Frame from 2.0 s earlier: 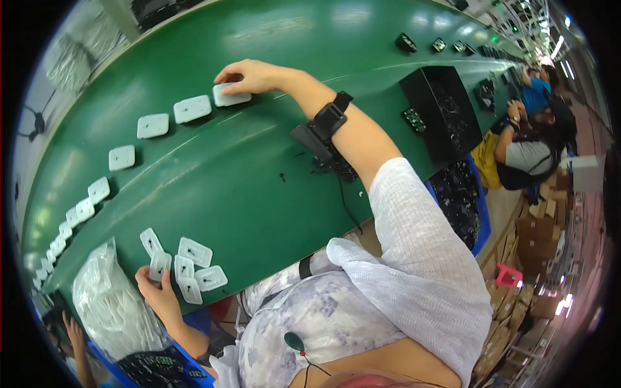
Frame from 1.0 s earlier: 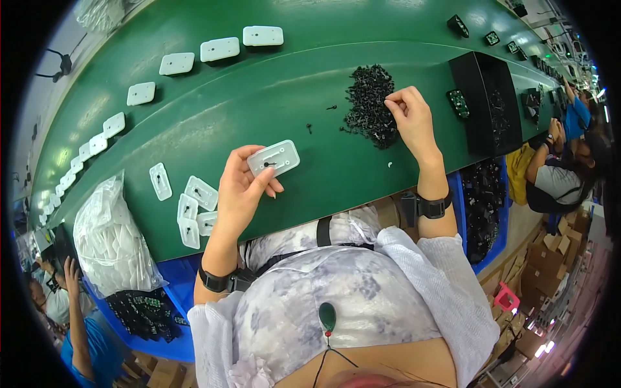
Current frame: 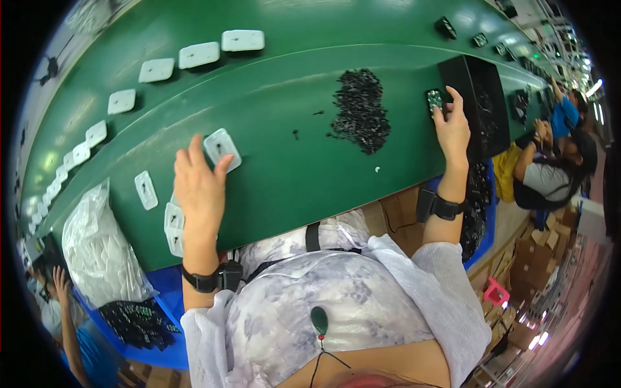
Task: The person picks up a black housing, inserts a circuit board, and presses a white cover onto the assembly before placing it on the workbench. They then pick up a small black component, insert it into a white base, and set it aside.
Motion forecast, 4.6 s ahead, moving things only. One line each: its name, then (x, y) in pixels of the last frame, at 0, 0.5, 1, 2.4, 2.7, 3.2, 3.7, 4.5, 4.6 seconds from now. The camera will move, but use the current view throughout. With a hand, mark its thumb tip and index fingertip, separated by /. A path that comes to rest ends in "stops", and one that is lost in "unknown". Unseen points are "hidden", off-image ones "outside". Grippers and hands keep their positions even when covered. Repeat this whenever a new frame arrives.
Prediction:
white plastic cover: (222, 150) (235, 144) (230, 154) hidden hidden (220, 148) (233, 151) (268, 38) (268, 36)
black housing with circuit board: (436, 103) (293, 98) (287, 107) (225, 160) (229, 157) (220, 145) (229, 137) (274, 46) (273, 45)
left hand: (229, 154)/(198, 133) (233, 163)/(218, 131) (227, 172)/(218, 139) (203, 185)/(207, 151) (211, 187)/(218, 154) (225, 163)/(215, 148) (235, 168)/(242, 151) (154, 184)/(132, 170) (153, 183)/(132, 172)
right hand: (435, 106)/(448, 91) (301, 113)/(282, 96) (305, 107)/(277, 92) (242, 163)/(222, 141) (245, 162)/(226, 143) (232, 141)/(220, 120) (228, 151)/(221, 117) (264, 39)/(260, 31) (262, 36)/(259, 30)

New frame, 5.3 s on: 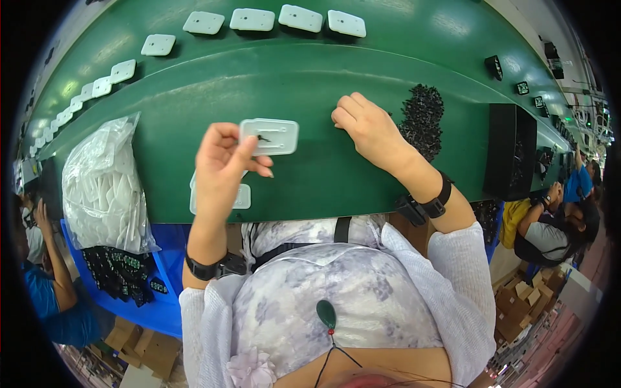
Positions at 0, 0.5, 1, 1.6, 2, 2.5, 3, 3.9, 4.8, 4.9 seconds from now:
white plastic cover: (269, 137) (295, 146) (283, 128) (296, 133) (295, 132) hidden hidden (294, 138) (298, 131) (303, 124)
black housing with circuit board: (493, 67) (493, 67) (453, 64) (354, 72) (313, 108) (294, 136) (290, 134) (287, 126) (299, 125) (300, 110)
left hand: (250, 135)/(244, 133) (282, 132)/(281, 129) (281, 131)/(265, 99) (275, 149)/(288, 114) (274, 146)/(284, 109) (261, 154)/(282, 124) (270, 156)/(279, 123) (284, 142)/(282, 129) stops
right hand: (341, 123)/(339, 119) (344, 117)/(346, 110) (479, 49)/(480, 36) (365, 84)/(368, 55) (332, 122)/(320, 95) (312, 147)/(296, 124) (310, 141)/(293, 118) (304, 134)/(294, 108) (309, 124)/(305, 92) (311, 120)/(306, 87)

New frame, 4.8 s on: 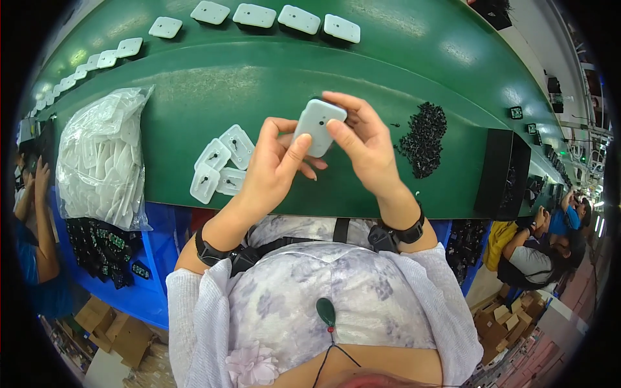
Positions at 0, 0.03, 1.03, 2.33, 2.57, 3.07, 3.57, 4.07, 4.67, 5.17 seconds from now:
white plastic cover: (319, 127) (324, 122) (403, 35) (370, 36) stops
black housing with circuit board: (320, 122) (323, 108) (395, 40) (358, 42) stops
bunch of black housings with circuit boards: hidden hidden hidden (128, 269) (138, 256) (133, 252) (123, 241) (133, 238) (117, 257) (83, 290)
left hand: (301, 132)/(302, 126) (302, 134)/(302, 127) (120, 206)/(118, 199) (127, 245)/(117, 250) (144, 235)/(139, 245) (138, 222)/(145, 214) (127, 212)/(141, 196) (127, 215)/(145, 203) (109, 236)/(117, 219) (70, 278)/(65, 249)
right hand: (332, 122)/(331, 92) (334, 118)/(333, 88) (403, 20)/(396, 16) (157, 250)/(138, 247) (171, 246)/(157, 232) (162, 243)/(161, 230) (148, 227)/(129, 200) (146, 231)/(130, 200) (129, 247)/(102, 228) (97, 281)/(61, 266)

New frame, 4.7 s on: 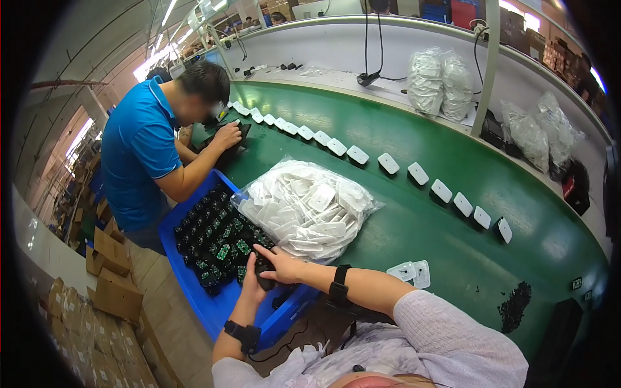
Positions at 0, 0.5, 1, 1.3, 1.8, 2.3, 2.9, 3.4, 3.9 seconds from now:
bunch of black housings with circuit boards: (265, 271) (242, 253) (491, 226) (549, 293) (546, 319) stops
left hand: (250, 252)/(267, 251) (211, 232)/(230, 216) (483, 187)/(491, 193) (561, 267)/(556, 282) (555, 312)/(551, 298) (538, 310)/(548, 290) (418, 294)/(431, 275) (406, 292)/(414, 261) (433, 263)/(444, 232)
right hand: (262, 275)/(254, 242) (234, 263)/(220, 218) (473, 230)/(499, 191) (546, 291)/(564, 271) (552, 316)/(563, 307) (544, 336)/(554, 331) (502, 318)/(506, 309) (432, 312)/(434, 293) (491, 231)/(503, 208)

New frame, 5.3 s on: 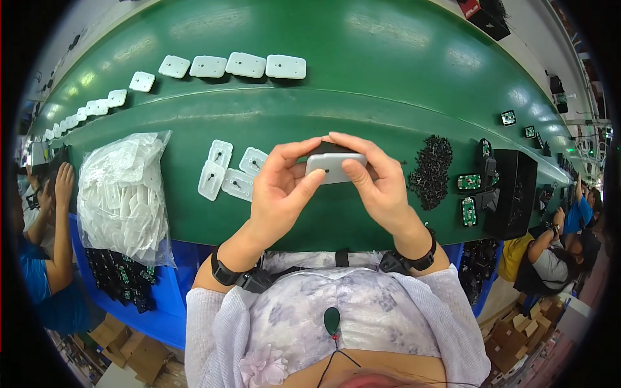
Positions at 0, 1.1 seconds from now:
white plastic cover: (336, 168) (330, 62)
black housing with circuit board: (334, 154) (330, 72)
left hand: (320, 175)/(314, 140) (231, 142)/(219, 122)
right hand: (344, 165)/(337, 135) (340, 50)/(339, 57)

